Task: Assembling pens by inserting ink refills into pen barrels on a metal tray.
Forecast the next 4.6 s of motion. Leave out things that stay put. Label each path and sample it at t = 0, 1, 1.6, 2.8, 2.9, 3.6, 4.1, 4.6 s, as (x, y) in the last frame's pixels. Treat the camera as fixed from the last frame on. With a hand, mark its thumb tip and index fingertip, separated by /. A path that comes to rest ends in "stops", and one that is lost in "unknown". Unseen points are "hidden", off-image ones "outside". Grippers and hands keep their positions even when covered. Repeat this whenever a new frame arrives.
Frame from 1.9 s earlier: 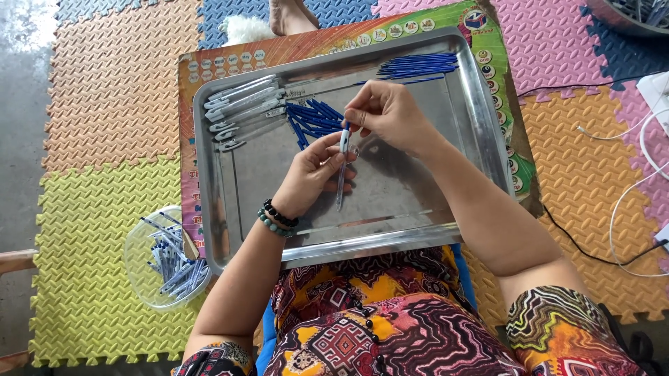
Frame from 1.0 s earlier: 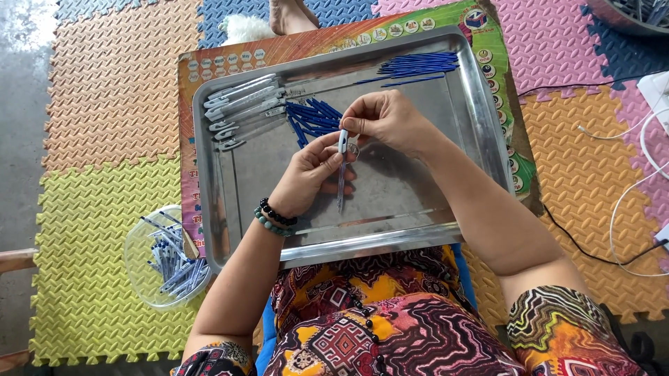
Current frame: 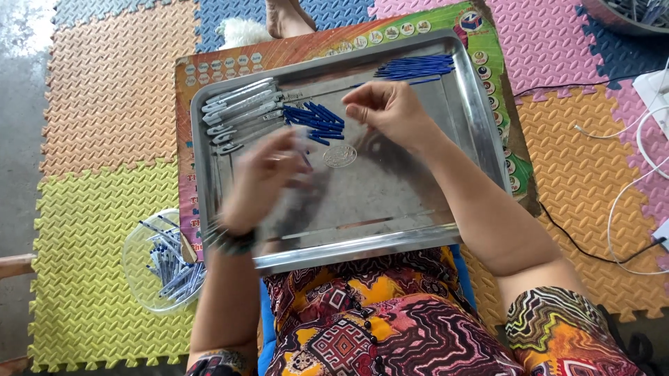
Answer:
clear pen barrel with white clip: (247, 139) (249, 136) (253, 129) (338, 155) (337, 155) (332, 155) (329, 157) (330, 162)
thin blue ink refill: hidden hidden hidden hidden hidden (371, 78) (371, 78) (353, 105)
left hand: (297, 155)/(299, 127) (216, 143)/(218, 135) (244, 144)/(238, 135) (344, 157)/(341, 126) (342, 157)/(339, 125) (336, 152)/(337, 124) (334, 150)/(330, 118) (336, 156)/(334, 119)
right hand: (343, 112)/(346, 104) (284, 133)/(290, 125) (307, 120)/(311, 122) (337, 109)/(339, 97) (337, 110)/(339, 98) (395, 74)/(393, 67) (384, 80)/(380, 73) (362, 94)/(360, 95)

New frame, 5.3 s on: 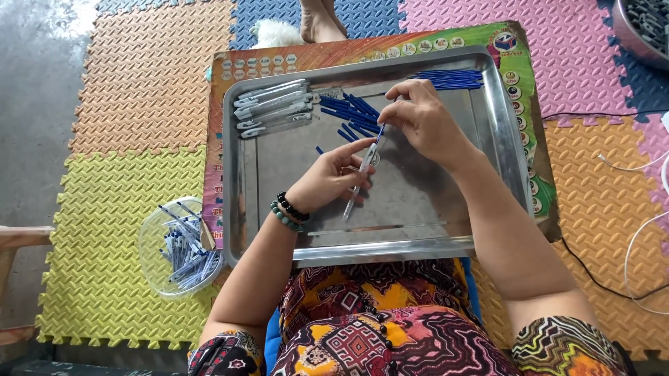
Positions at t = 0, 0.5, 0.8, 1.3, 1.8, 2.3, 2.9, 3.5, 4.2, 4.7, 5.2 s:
clear pen barrel with white clip: (361, 180) (361, 179) (361, 176) (359, 171) (360, 172) (354, 166) (333, 142) (352, 164) (359, 173) stops
short blue pen plunger: hidden hidden hidden hidden hidden hidden (360, 131) (371, 115) (377, 125) (376, 130) (372, 133)
left hand: (368, 177)/(373, 139) (367, 176)/(372, 137) (366, 174)/(370, 134) (364, 169)/(366, 132) (366, 169)/(370, 136) (360, 160)/(361, 128) (332, 136)/(318, 101) (357, 159)/(354, 124) (364, 173)/(370, 136) stops
right hand: (385, 120)/(380, 121) (381, 120)/(381, 107) (377, 119)/(382, 104) (369, 127)/(367, 114) (376, 121)/(372, 104) (368, 127)/(361, 104) (367, 137)/(368, 132) (382, 104)/(382, 103) (383, 111)/(382, 103) (379, 115)/(379, 108) (371, 123)/(373, 119)

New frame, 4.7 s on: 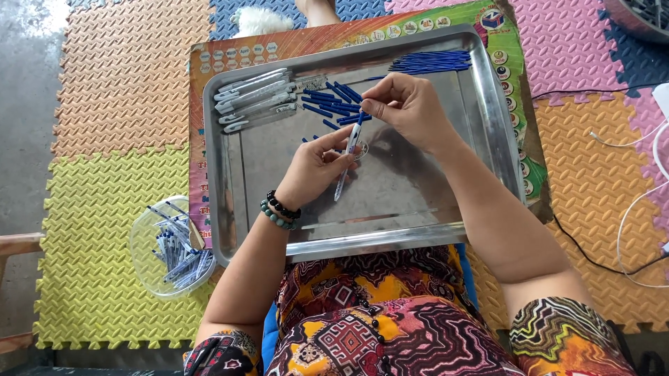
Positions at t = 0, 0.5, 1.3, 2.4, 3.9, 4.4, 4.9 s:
clear pen barrel with white clip: (346, 162) (344, 160) (341, 161) (161, 163) hidden hidden hidden
clear pen barrel with white clip: hidden hidden (259, 122) (259, 122) (279, 113) (302, 120) (337, 157)
tiny metal spring: hidden hidden hidden hidden hidden (385, 97) (366, 110)
left hand: (353, 163)/(355, 126) (350, 158)/(354, 126) (348, 157)/(353, 126) (170, 171)/(161, 155) (268, 126)/(268, 116) (320, 126)/(307, 100) (345, 142)/(343, 126)
right hand: (363, 102)/(363, 94) (356, 111)/(357, 106) (354, 116)/(356, 119) (392, 77)/(390, 78) (394, 109)/(389, 105) (397, 103)/(383, 98) (372, 113)/(366, 106)

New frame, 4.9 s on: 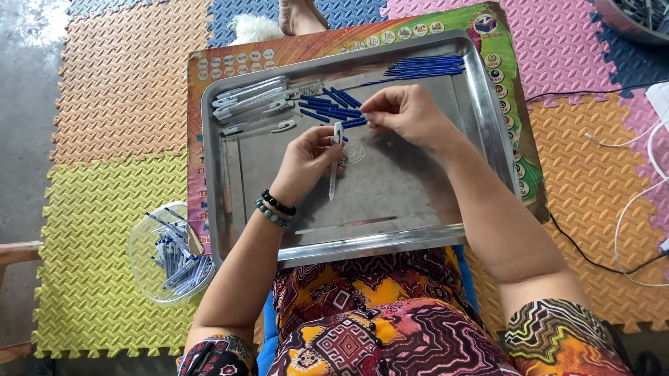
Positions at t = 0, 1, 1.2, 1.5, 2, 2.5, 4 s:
thin blue ink refill: hidden hidden hidden hidden hidden (407, 76) (333, 164)
tiny metal spring: (363, 114) (348, 121) (348, 122) (347, 126) hidden hidden hidden
left hand: (342, 146)/(340, 130) (349, 154)/(351, 137) (351, 154)/(352, 137) (349, 153)/(349, 136) (347, 153)/(348, 130) (337, 146)/(338, 117) (335, 148)/(335, 115)
right hand: (368, 117)/(362, 110) (346, 112)/(352, 107) (347, 115)/(352, 110) (344, 121)/(348, 118) (356, 115)/(357, 112) (425, 76)/(426, 68) (348, 122)/(334, 99)

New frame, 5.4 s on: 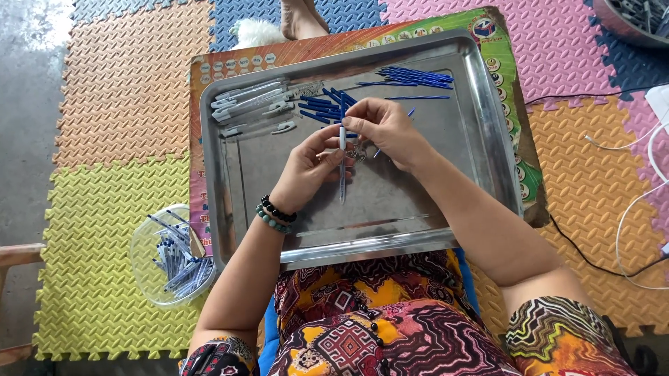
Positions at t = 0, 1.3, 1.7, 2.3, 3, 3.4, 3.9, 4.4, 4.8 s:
clear pen barrel with white clip: (343, 165) (345, 172) (344, 171) (345, 173) (336, 167) (156, 179) hidden hidden hidden
short blue pen plunger: (344, 113) (353, 124) (348, 128) hidden hidden hidden hidden hidden hidden
clear pen barrel with white clip: (267, 133) (267, 133) (267, 133) (267, 133) (267, 133) (267, 133) (267, 133) (273, 133) (319, 130)
left hand: (342, 152)/(343, 125) (346, 156)/(354, 134) (343, 154)/(351, 133) (345, 156)/(352, 136) (336, 154)/(342, 133) (164, 181)/(154, 170) (142, 185)/(129, 174) (266, 141)/(267, 127) (317, 138)/(319, 117)
right hand: (341, 120)/(341, 116) (354, 114)/(350, 114) (347, 124)/(345, 127) (349, 129)/(347, 131) (351, 123)/(345, 119) (397, 98)/(400, 96) (381, 126)/(385, 119) (379, 108)/(374, 107) (368, 97)/(370, 91)

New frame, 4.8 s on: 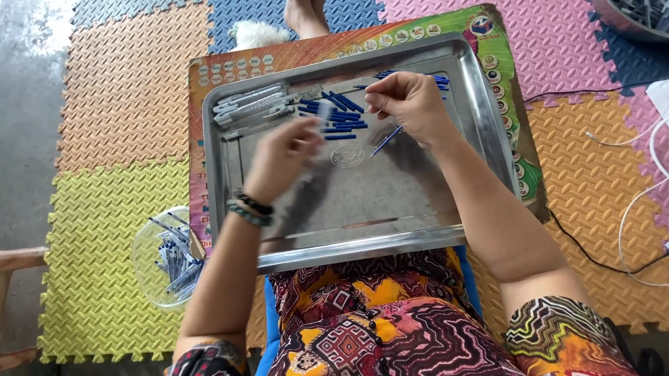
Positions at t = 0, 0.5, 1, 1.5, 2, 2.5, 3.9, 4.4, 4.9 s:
clear pen barrel with white clip: (317, 131) (345, 154) (339, 154) (335, 159) (337, 161) (333, 158) (339, 162) stops
thin blue ink refill: (389, 137) (389, 137) (389, 137) (387, 97) (383, 104) (357, 116) hidden hidden hidden
tiny metal spring: (366, 101) (355, 116) hidden hidden hidden hidden hidden hidden hidden
left hand: (315, 139)/(317, 117) (340, 158)/(344, 136) (338, 156)/(341, 137) (335, 160)/(342, 143) (336, 161)/(345, 145) (334, 158)/(339, 142) (339, 163)/(343, 140) stops
right hand: (366, 97)/(368, 91) (352, 112)/(356, 105) (412, 103)/(406, 100) (414, 78)/(408, 77) (401, 84)/(399, 81) (355, 115)/(352, 110) (353, 104)/(353, 96) (352, 107)/(352, 106) (350, 111)/(353, 110)

